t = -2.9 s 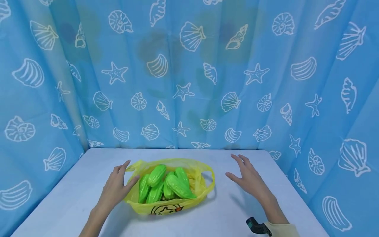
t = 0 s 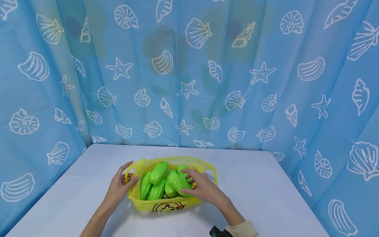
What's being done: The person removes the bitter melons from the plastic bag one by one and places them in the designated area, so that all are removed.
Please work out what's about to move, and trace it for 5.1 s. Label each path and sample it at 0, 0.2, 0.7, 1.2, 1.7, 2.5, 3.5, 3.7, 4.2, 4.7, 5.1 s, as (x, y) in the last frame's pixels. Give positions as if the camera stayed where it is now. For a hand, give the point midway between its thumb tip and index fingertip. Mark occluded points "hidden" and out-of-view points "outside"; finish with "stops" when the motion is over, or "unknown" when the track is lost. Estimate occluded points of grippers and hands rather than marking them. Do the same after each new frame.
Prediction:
green bitter melon: (179, 184) (179, 184) (181, 183) (187, 180) (191, 173) (206, 167) (220, 162) (221, 162) (224, 164) (226, 167) (226, 171)
right hand: (184, 178) (184, 179) (184, 179) (189, 173) (193, 168) (208, 159) (222, 155) (224, 155) (227, 156) (228, 160) (228, 164)

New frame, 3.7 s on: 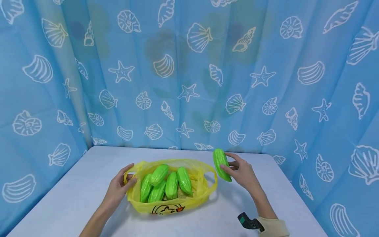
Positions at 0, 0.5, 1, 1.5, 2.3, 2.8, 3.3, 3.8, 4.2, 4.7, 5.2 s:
green bitter melon: (221, 165) (225, 166) (226, 170) (226, 174) (226, 175) (226, 175) (225, 174) (225, 172) stops
right hand: (224, 158) (227, 159) (228, 162) (229, 166) (229, 168) (229, 168) (229, 170) (229, 169) (230, 167) (231, 163) (231, 161)

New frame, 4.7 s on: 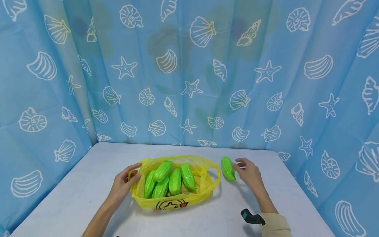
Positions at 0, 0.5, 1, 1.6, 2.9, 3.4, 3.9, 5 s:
right hand: (235, 160) (235, 158) (234, 155) (229, 156) (208, 159) (203, 162) (199, 164) (193, 168)

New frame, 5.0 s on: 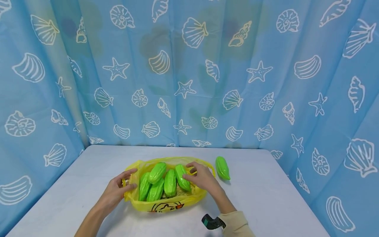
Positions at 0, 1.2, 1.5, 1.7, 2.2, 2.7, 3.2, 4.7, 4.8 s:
green bitter melon: (182, 177) (182, 177) (182, 177) (182, 177) (182, 177) (182, 177) (182, 177) (206, 172) (208, 171)
right hand: (187, 169) (184, 170) (184, 169) (183, 169) (183, 170) (183, 170) (185, 169) (208, 165) (210, 165)

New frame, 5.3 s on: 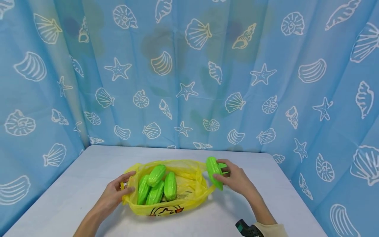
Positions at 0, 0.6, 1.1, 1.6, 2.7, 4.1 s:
green bitter melon: (214, 172) (221, 171) (226, 169) (230, 168) (235, 169) (236, 174)
right hand: (217, 166) (224, 164) (228, 163) (232, 161) (237, 163) (238, 168)

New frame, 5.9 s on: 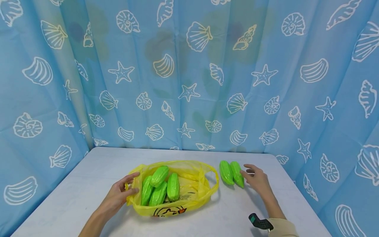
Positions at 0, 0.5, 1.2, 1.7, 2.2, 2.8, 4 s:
right hand: (243, 166) (244, 161) (238, 157) (232, 158) (225, 161) (217, 165) (201, 170)

